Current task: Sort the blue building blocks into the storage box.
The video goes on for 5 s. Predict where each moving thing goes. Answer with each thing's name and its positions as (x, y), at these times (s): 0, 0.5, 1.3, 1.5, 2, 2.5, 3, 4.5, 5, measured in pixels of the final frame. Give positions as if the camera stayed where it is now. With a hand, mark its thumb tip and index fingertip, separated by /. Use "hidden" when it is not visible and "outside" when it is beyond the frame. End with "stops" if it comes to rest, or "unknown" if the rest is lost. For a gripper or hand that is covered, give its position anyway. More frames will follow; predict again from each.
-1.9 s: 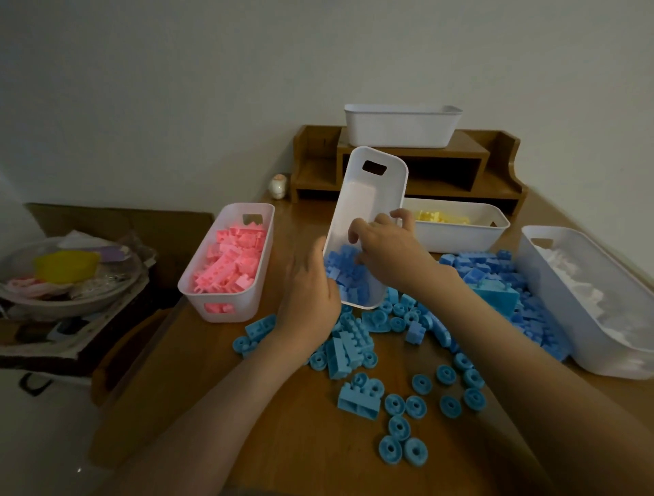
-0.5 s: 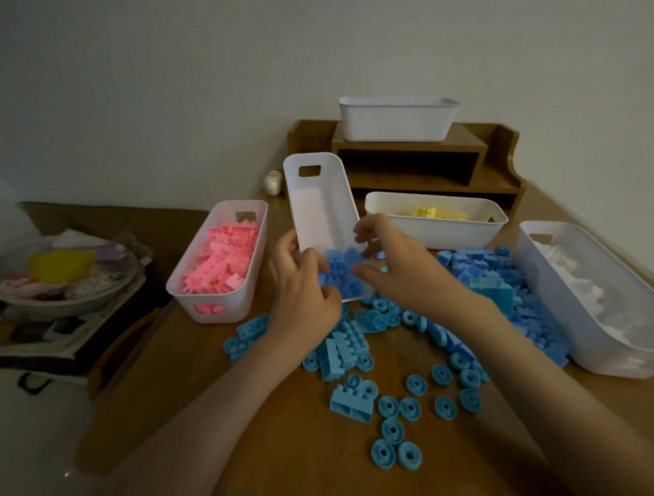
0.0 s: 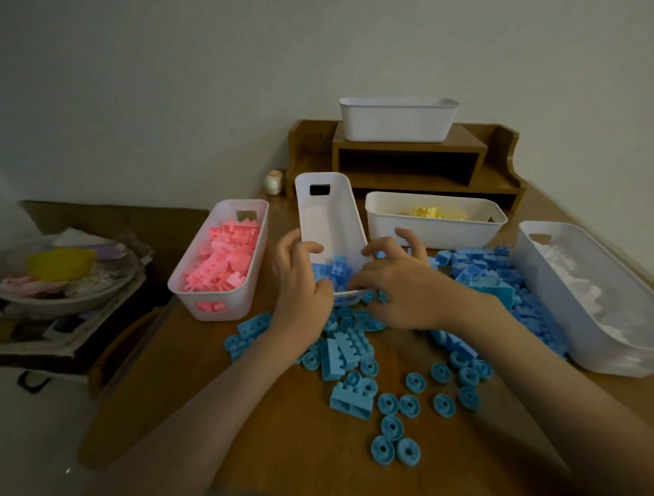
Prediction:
white storage box with blue blocks: (331, 235) (335, 230) (340, 233) (341, 234) (343, 235) (342, 246) stops
handful of blue blocks: hidden hidden hidden hidden hidden hidden hidden (456, 321) (462, 307)
left hand: (318, 274)/(320, 246) (327, 284)/(324, 230) (331, 285)/(314, 233) (332, 284)/(314, 236) (329, 278)/(317, 236) (367, 261)/(379, 257) (442, 327)/(447, 301) (422, 287)/(417, 273) (402, 295)/(420, 289)
right hand: (361, 296)/(342, 288) (356, 297)/(338, 255) (368, 305)/(357, 267) (368, 312)/(353, 264) (365, 303)/(359, 270) (417, 259)/(406, 255) (450, 344)/(428, 302) (439, 310)/(424, 282) (469, 297)/(441, 282)

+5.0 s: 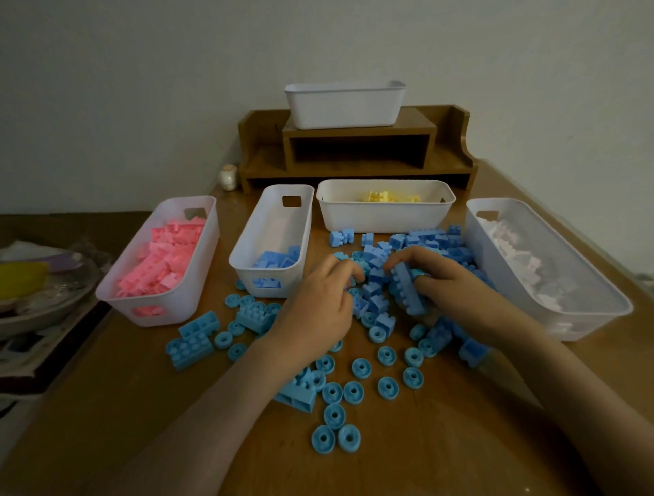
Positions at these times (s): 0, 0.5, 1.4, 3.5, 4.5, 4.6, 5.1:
handful of blue blocks: (407, 288) (412, 279) (394, 293) (274, 217) hidden hidden hidden
handful of blue blocks: (350, 282) (355, 298) hidden hidden hidden hidden hidden
left hand: (347, 282)/(365, 275) (372, 299)/(363, 285) (366, 277)/(360, 290) (277, 253)/(269, 242) (370, 293)/(373, 276) (371, 294)/(371, 273) (371, 299)/(379, 277)
right hand: (414, 279)/(384, 265) (384, 292)/(386, 282) (374, 293)/(371, 283) (272, 225)/(275, 205) (371, 298)/(363, 282) (369, 294)/(362, 281) (400, 304)/(390, 284)

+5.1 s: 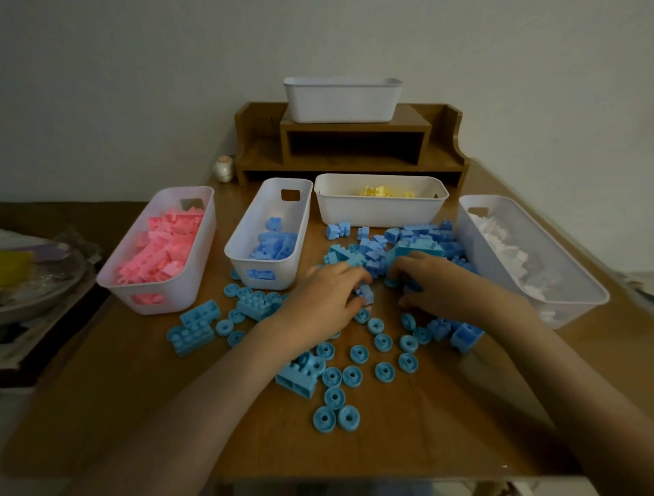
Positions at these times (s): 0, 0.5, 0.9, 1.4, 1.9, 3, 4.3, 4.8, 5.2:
handful of blue blocks: (364, 294) (370, 294) (418, 302) (362, 286) (357, 269) (279, 239) hidden hidden hidden
handful of blue blocks: (455, 333) (455, 333) (460, 322) (395, 301) (418, 290) (280, 218) hidden hidden hidden
left hand: (368, 289)/(375, 268) (387, 294)/(376, 294) (413, 301)/(434, 280) (370, 286)/(367, 271) (370, 265)/(358, 260) (264, 235)/(270, 221) (342, 275)/(345, 270) (345, 269)/(340, 274) (393, 292)/(374, 287)
right hand: (395, 295)/(385, 275) (443, 289)/(414, 276) (440, 335)/(424, 287) (373, 298)/(366, 281) (396, 255)/(388, 255) (261, 201)/(267, 207) (377, 303)/(373, 297) (396, 279)/(393, 271) (372, 303)/(380, 267)

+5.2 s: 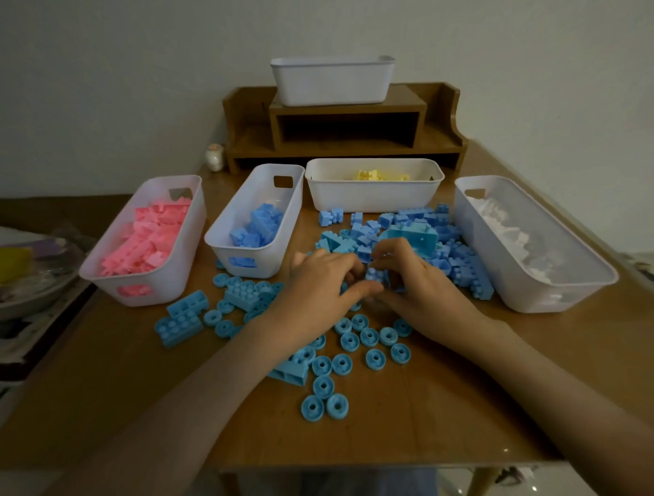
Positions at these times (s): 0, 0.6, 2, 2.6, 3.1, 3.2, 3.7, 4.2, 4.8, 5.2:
large teal curved block: (411, 239) (405, 242) (291, 256) stops
handful of small blue blocks: (372, 276) (329, 264) (334, 257) (270, 215) (296, 204) (317, 214) (336, 230) (323, 227) hidden hidden
handful of small blue blocks: hidden hidden (388, 270) (385, 247) (383, 233) (371, 229) (372, 236) (381, 237) (329, 192) (267, 179)
left hand: (384, 278)/(365, 273) (336, 265)/(323, 261) (347, 261)/(339, 231) (278, 211)/(273, 195) (307, 200)/(300, 191) (331, 210)/(331, 209) (359, 228)/(355, 212) (322, 212)/(341, 209) (247, 181)/(256, 151) (259, 203)/(241, 151)
right hand: (362, 290)/(370, 253) (426, 256)/(418, 211) (378, 274)/(371, 259) (379, 227)/(380, 233) (382, 213)/(385, 225) (367, 208)/(360, 211) (365, 211)/(345, 210) (390, 209)/(353, 205) (318, 166)/(306, 173) (265, 176)/(267, 168)

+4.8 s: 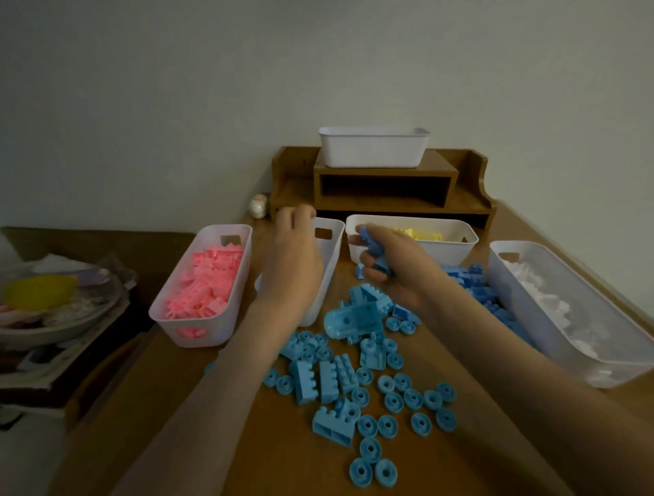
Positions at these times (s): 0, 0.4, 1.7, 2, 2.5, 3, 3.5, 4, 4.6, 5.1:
handful of small blue blocks: (375, 252) (313, 233) hidden hidden hidden hidden hidden hidden hidden hidden
bunch of long blue blocks: hidden hidden hidden hidden hidden hidden hidden (433, 325) (425, 302) (431, 273)
left hand: (302, 238)/(312, 212) (306, 256)/(294, 209) (377, 273)/(380, 254) (429, 321)/(432, 272) (426, 321)/(408, 291) (386, 305)/(414, 294) (391, 303)/(408, 283) (413, 308)/(407, 298) (417, 300)/(406, 279) (410, 269)/(420, 254)
right hand: (366, 228)/(354, 234) (311, 231)/(312, 223) (435, 287)/(453, 264) (435, 298)/(441, 285) (445, 309)/(429, 281) (419, 331)/(410, 303) (455, 312)/(452, 296) (461, 312)/(445, 305) (456, 292)/(457, 283) (461, 277)/(444, 261)

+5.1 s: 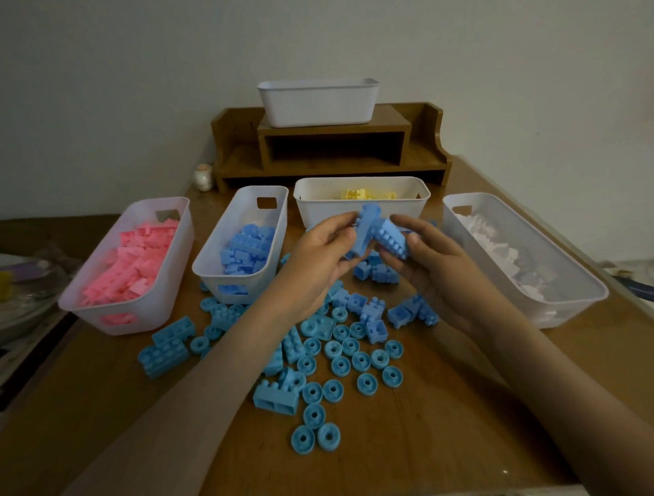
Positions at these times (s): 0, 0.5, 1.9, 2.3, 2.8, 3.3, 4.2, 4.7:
large teal curved block: (275, 284) (275, 284) (275, 284) (275, 284) (304, 275) (363, 259) stops
bunch of long blue blocks: (376, 232) (375, 248) (378, 256) (294, 217) (269, 234) (245, 249) stops
cluster of small blue blocks: (371, 315) (371, 315) (371, 315) (371, 315) (371, 315) (371, 315) (364, 303) (397, 306)
left hand: (354, 230)/(365, 212) (370, 248)/(363, 239) (365, 240)/(368, 235) (247, 206)/(238, 205) (277, 239)/(292, 226) (368, 314)/(388, 287) (367, 318)/(368, 276) (360, 320)/(379, 296)
right hand: (406, 233)/(389, 218) (392, 251)/(371, 236) (382, 278)/(365, 238) (279, 222)/(300, 201) (316, 278)/(309, 239) (377, 266)/(373, 231) (363, 300)/(354, 276) (387, 265)/(382, 277)

